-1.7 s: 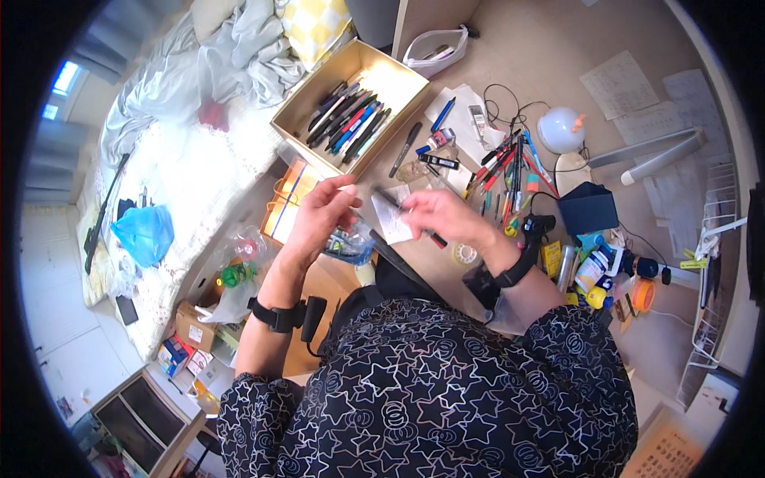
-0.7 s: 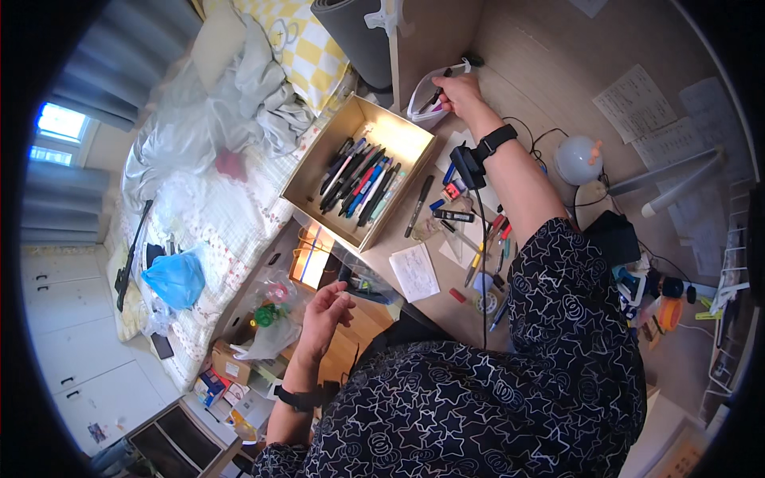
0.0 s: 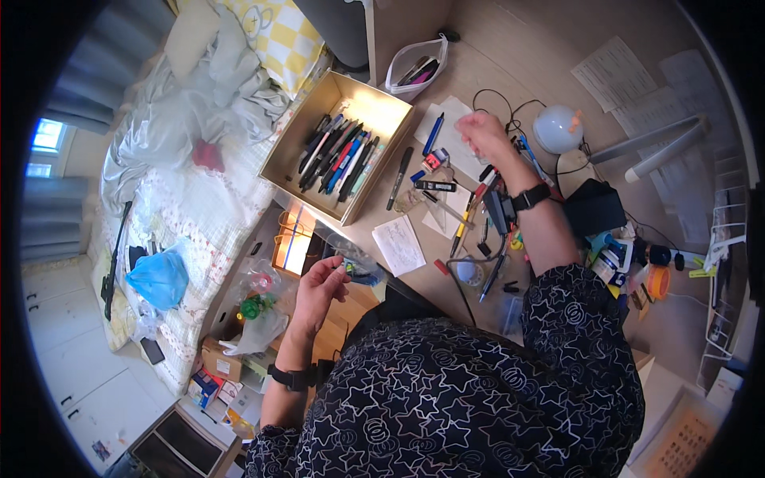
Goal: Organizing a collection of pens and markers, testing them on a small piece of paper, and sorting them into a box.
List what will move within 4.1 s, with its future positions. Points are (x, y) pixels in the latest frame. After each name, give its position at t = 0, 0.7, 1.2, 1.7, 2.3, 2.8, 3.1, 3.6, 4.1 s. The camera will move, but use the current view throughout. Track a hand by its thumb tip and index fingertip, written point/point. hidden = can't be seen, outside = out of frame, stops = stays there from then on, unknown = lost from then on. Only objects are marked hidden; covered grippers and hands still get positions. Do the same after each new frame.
grey pen with black cap: (445, 207) (445, 207) (445, 207) (446, 249) (389, 259) (393, 262) (359, 249) (344, 257) (361, 268)
left hand: (341, 269)/(342, 262) (346, 271)/(346, 261) (355, 266)/(356, 258) (373, 249)/(382, 243) (354, 235)/(372, 234) (362, 244)/(380, 233) (347, 242)/(358, 236) (330, 243)/(336, 253) (338, 246)/(336, 258)
right hand: (454, 122)/(457, 125) (429, 139)/(442, 145) (445, 214)/(451, 203) (442, 229)/(429, 236) (411, 302)/(397, 277) (417, 300)/(413, 271) (409, 267)/(400, 264) (388, 184)/(401, 186) (374, 284)/(380, 287)

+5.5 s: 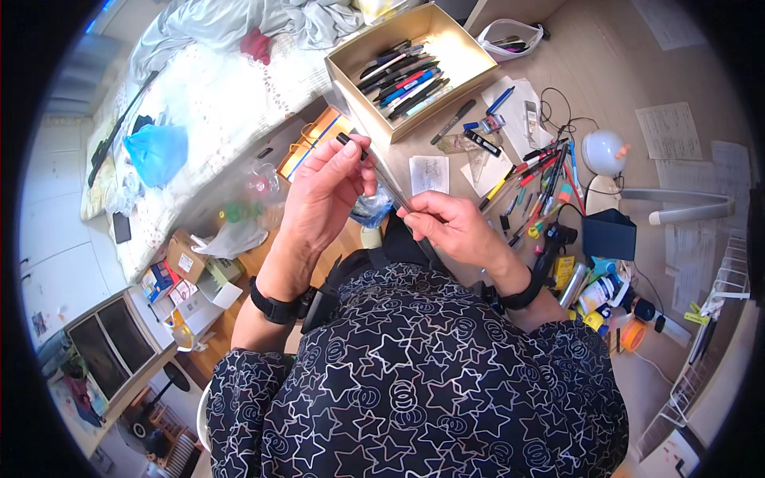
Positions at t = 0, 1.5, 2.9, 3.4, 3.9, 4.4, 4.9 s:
grey pen with black cap: (379, 176) (396, 155) (390, 40) (389, 49) hidden hidden hidden
left hand: (347, 147)/(365, 141) (375, 134)/(396, 133) (382, 38)/(378, 40) (382, 49)/(377, 45) (385, 46)/(387, 39) (405, 94)/(405, 74) (478, 209)/(474, 203)
right hand: (409, 220)/(405, 218) (415, 179)/(402, 189) (486, 191)/(480, 184) (518, 217)/(512, 214) (542, 193)/(544, 194) (538, 180)/(541, 187) (498, 175)/(495, 179)

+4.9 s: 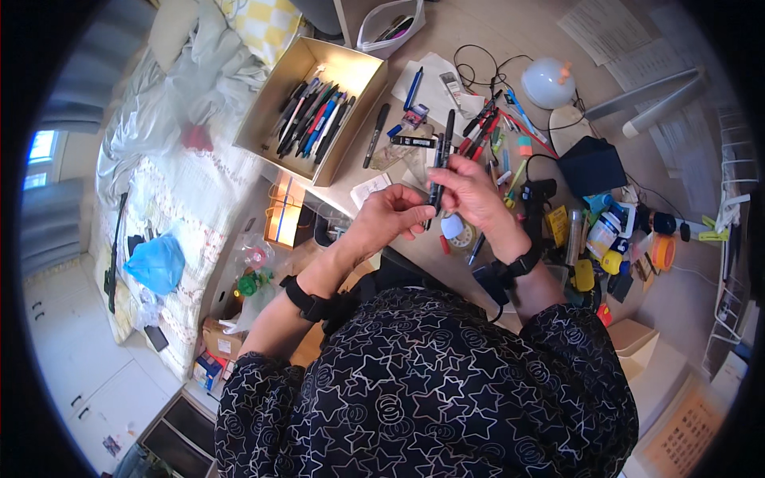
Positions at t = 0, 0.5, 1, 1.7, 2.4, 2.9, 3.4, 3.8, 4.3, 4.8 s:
black marker with printed barrel: (435, 182) (388, 196) (397, 192) (374, 188) (378, 203) (380, 193) (371, 216) (364, 220) (359, 236) (345, 224)
black marker with white lettering: (447, 141) (428, 154) (417, 164) (400, 182) stops
left hand: (427, 213)/(424, 207) (392, 222)/(394, 219) (387, 218)/(391, 217) (343, 220)/(346, 221) (370, 228)/(381, 227) (372, 223)/(384, 227) (366, 214)/(384, 226) (356, 234)/(381, 236) (350, 245)/(384, 243) (332, 221)/(357, 216)
right hand: (433, 170)/(435, 174) (431, 174)/(438, 165) (390, 188)/(393, 202) (391, 172)/(379, 154) (375, 157)/(378, 135) (383, 143)/(380, 133) (383, 148)/(379, 155) (445, 95)/(427, 101) (416, 138)/(398, 149) (406, 186)/(394, 180)

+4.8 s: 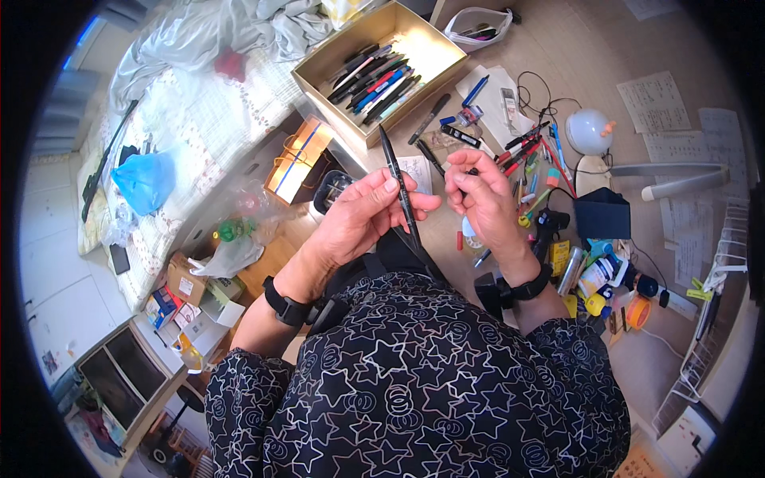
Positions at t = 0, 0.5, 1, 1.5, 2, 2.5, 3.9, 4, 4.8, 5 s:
black marker with printed barrel: (399, 185) (422, 201) (430, 191) (428, 180) (449, 79) (473, 29) hidden hidden hidden hidden
black marker with white lettering: (435, 164) (435, 164) (435, 164) (435, 164) (435, 164) (435, 164) (433, 195) (432, 195) (476, 217) (473, 210)
left hand: (389, 177)/(413, 182) (420, 215)/(423, 209) (419, 216)/(425, 208) (421, 195)/(427, 196) (446, 91)/(442, 104) (457, 19)/(452, 14) (408, 149)/(418, 154) (407, 148)/(417, 155) (213, 104)/(231, 104) (281, 115)/(304, 118)
right hand: (462, 172)/(452, 162) (486, 126)/(457, 111) (465, 121)/(434, 113) (438, 136)/(417, 134) (500, 126)/(480, 113) (532, 172)/(523, 165) (440, 201)/(432, 204) (438, 201)/(429, 205) (483, 222)/(472, 226) (479, 222)/(462, 223)

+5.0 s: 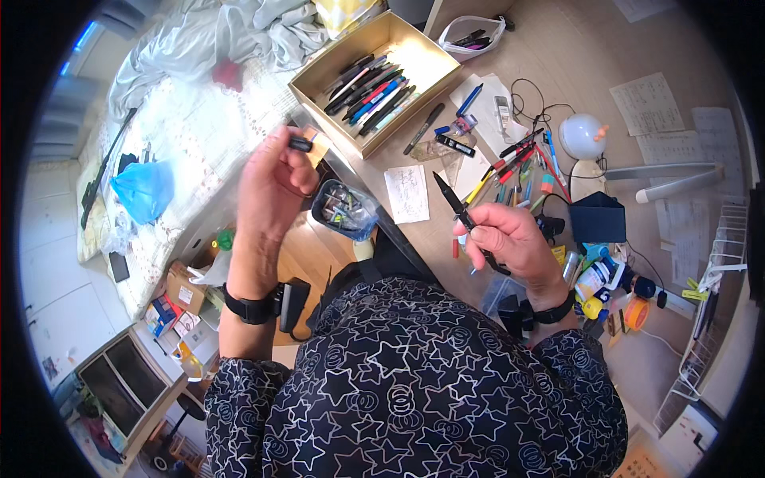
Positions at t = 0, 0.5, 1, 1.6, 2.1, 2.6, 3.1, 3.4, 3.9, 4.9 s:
black marker with white lettering: (467, 220) (408, 237) (449, 201) (441, 203) (441, 206) (427, 205) (411, 205) (407, 205) (483, 74) hidden
left hand: (279, 129)/(301, 131) (322, 162)/(349, 163) (363, 197)/(366, 199) (405, 216)/(409, 205) (396, 205)/(400, 205) (372, 174)/(380, 183) (389, 181)/(395, 188) (395, 185)/(397, 190) (359, 156)/(369, 159) (369, 185)/(375, 183)
right hand: (474, 232)/(457, 233) (423, 261)/(424, 238) (448, 209)/(449, 197) (442, 208)/(442, 203) (443, 213)/(443, 206) unknown

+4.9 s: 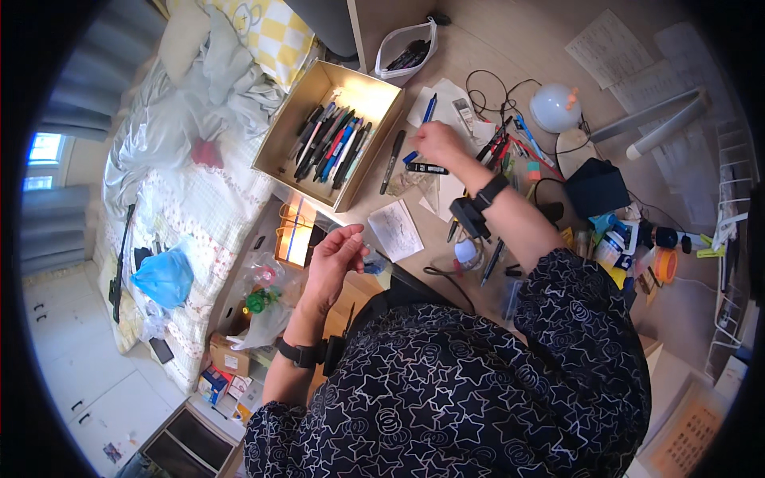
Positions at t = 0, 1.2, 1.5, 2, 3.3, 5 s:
dark grey rollerball pen: (392, 161) (379, 278) (389, 266) (384, 261) (435, 207) (431, 246)
left hand: (356, 237)/(362, 230) (375, 274)/(395, 287) (375, 271)/(404, 278) (367, 259)/(399, 269) (383, 255)/(380, 247) unknown
right hand: (410, 142)/(418, 141) (500, 133)/(498, 143) (442, 182)/(435, 189) (431, 200)/(427, 205) (431, 209)/(436, 204) (428, 252)/(430, 247)

